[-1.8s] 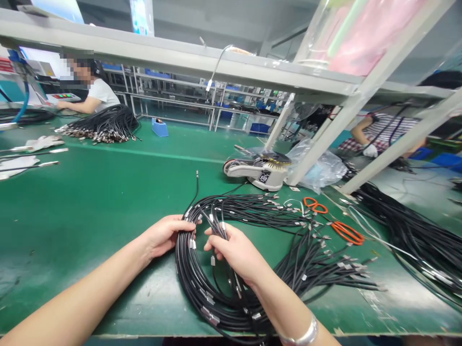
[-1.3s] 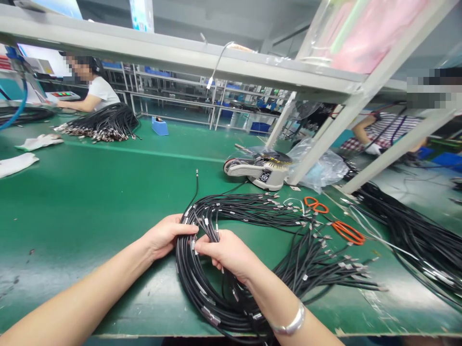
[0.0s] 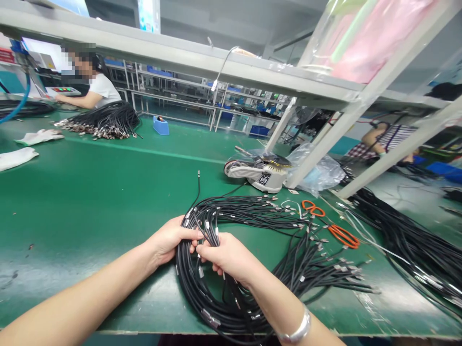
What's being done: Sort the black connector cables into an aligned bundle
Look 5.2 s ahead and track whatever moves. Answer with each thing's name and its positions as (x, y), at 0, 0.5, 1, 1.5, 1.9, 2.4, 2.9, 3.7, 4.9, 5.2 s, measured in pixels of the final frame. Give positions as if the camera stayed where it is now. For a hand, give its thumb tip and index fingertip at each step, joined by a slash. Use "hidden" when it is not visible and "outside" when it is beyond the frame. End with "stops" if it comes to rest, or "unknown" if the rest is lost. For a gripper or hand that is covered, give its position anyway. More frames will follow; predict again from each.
bundle of black connector cables: (217, 303) (217, 305) (219, 305) (225, 299) (222, 313) (222, 316) (220, 318) (226, 324) (223, 313) (226, 321)
left hand: (205, 236)/(202, 229) (205, 227)/(202, 226) (208, 231)/(205, 225) (204, 235)/(211, 232) (202, 242)/(208, 233) (204, 237)/(206, 230) (204, 227)/(204, 234) (207, 239)/(207, 227) stops
right hand: (200, 250)/(195, 254) (199, 230)/(199, 245) (201, 222)/(203, 230) (214, 215)/(212, 225) (212, 233)/(209, 237) (202, 248)/(202, 255) (203, 250)/(201, 257) (205, 242)/(207, 250) (207, 244)/(205, 257) (217, 235)/(217, 247)

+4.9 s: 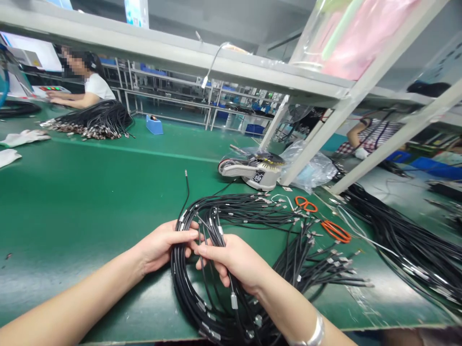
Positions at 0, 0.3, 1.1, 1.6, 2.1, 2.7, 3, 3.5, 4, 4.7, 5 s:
bundle of black connector cables: (215, 319) (218, 327) (224, 331) (224, 328) (230, 322) (229, 324) (239, 312) (239, 305) (240, 299) (230, 295) (227, 304)
left hand: (198, 234)/(200, 229) (199, 241)/(199, 231) (198, 244)/(200, 233) (201, 240)/(199, 231) (202, 241)/(201, 234) (203, 242)/(199, 240) (201, 243)/(197, 240) (198, 243)/(197, 241) (198, 243)/(197, 241) (200, 237)/(201, 238) (197, 231)/(196, 237)
right hand: (199, 247)/(197, 260) (209, 238)/(210, 250) (235, 226)/(226, 222) (240, 217)/(231, 217) (258, 202)/(249, 204) (234, 212)/(233, 217) (227, 217)/(228, 215) (223, 215)/(224, 214) (224, 217)/(218, 213) (213, 235)/(197, 226) (206, 242)/(199, 244)

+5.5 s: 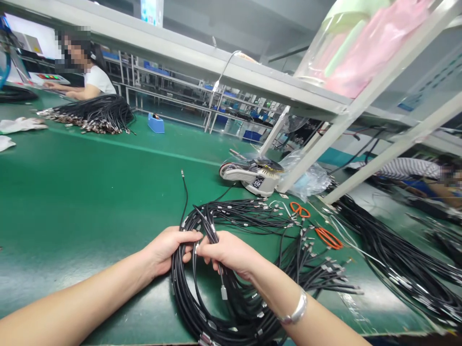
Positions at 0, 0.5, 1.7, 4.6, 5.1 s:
bundle of black connector cables: (224, 317) (218, 321) (227, 324) (223, 270) (237, 277)
left hand: (203, 234)/(197, 241) (200, 232)/(191, 241) (190, 239)/(201, 234) unknown
right hand: (198, 252)/(203, 257) (195, 265)/(201, 269) (209, 243)/(206, 249) (190, 233)/(200, 239) unknown

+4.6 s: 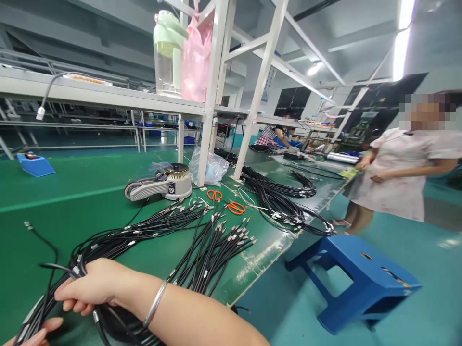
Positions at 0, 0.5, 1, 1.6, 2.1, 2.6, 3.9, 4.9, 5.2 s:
bundle of black connector cables: (115, 317) (127, 315) (139, 313) (115, 309) (100, 258) (121, 317) (130, 340) (130, 327) (122, 338)
single black connector cable: hidden hidden hidden (51, 272) (69, 255) outside outside outside (4, 345)

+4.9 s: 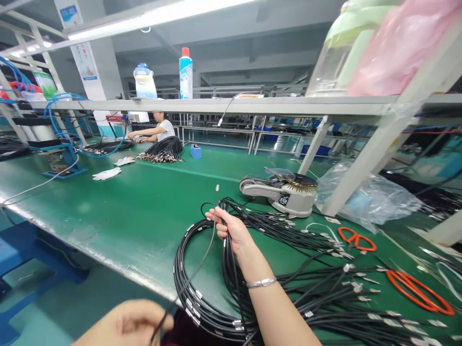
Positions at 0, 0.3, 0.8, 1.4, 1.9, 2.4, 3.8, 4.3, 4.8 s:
bundle of black connector cables: (231, 284) (227, 285) (223, 291) (220, 289) (222, 288) (219, 289) (211, 266) (204, 289) (202, 280)
single black connector cable: (193, 276) (187, 232) (194, 241) (194, 239) (199, 249) hidden hidden hidden hidden
left hand: (151, 328)/(155, 313) (191, 225)/(191, 223) (204, 217)/(205, 218) (196, 191)/(195, 189) (197, 216)/(199, 218) outside (194, 235)/(192, 237) (192, 233)/(200, 235) (182, 233)/(199, 230)
right hand: (217, 207)/(212, 212) (204, 221)/(205, 221) (200, 224)/(199, 221) (199, 230)/(197, 230) (200, 220)/(202, 221) (204, 221)/(207, 225) (213, 217)/(214, 218) (189, 241)/(191, 248) (191, 235)/(193, 245)

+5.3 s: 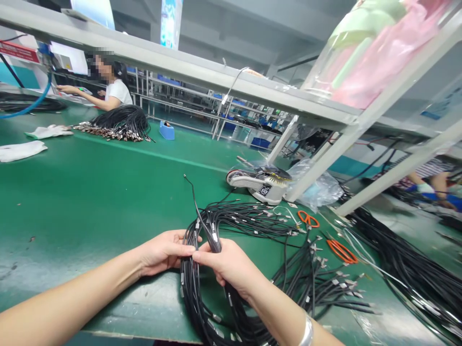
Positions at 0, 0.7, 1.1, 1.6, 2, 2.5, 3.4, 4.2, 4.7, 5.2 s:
bundle of black connector cables: (232, 312) (227, 315) (224, 314) (230, 312) (224, 315) (224, 311) (223, 310) (234, 310) (236, 316) outside
left hand: (196, 251)/(203, 241) (197, 236)/(198, 240) (200, 240)/(198, 242) (189, 244)/(200, 237) (196, 249)/(201, 240) (195, 237)/(188, 219) (197, 254)/(195, 256) (193, 250)/(192, 223) (196, 253)/(194, 248) (198, 253)/(195, 245)
right hand: (194, 254)/(200, 260) (196, 258)/(200, 265) (193, 262)/(194, 266) (216, 238)/(214, 244) (189, 261)/(196, 267) (193, 260)/(197, 267) (195, 254)/(201, 257) (213, 232)/(214, 240) (213, 236)/(216, 249) (234, 225)/(243, 241)

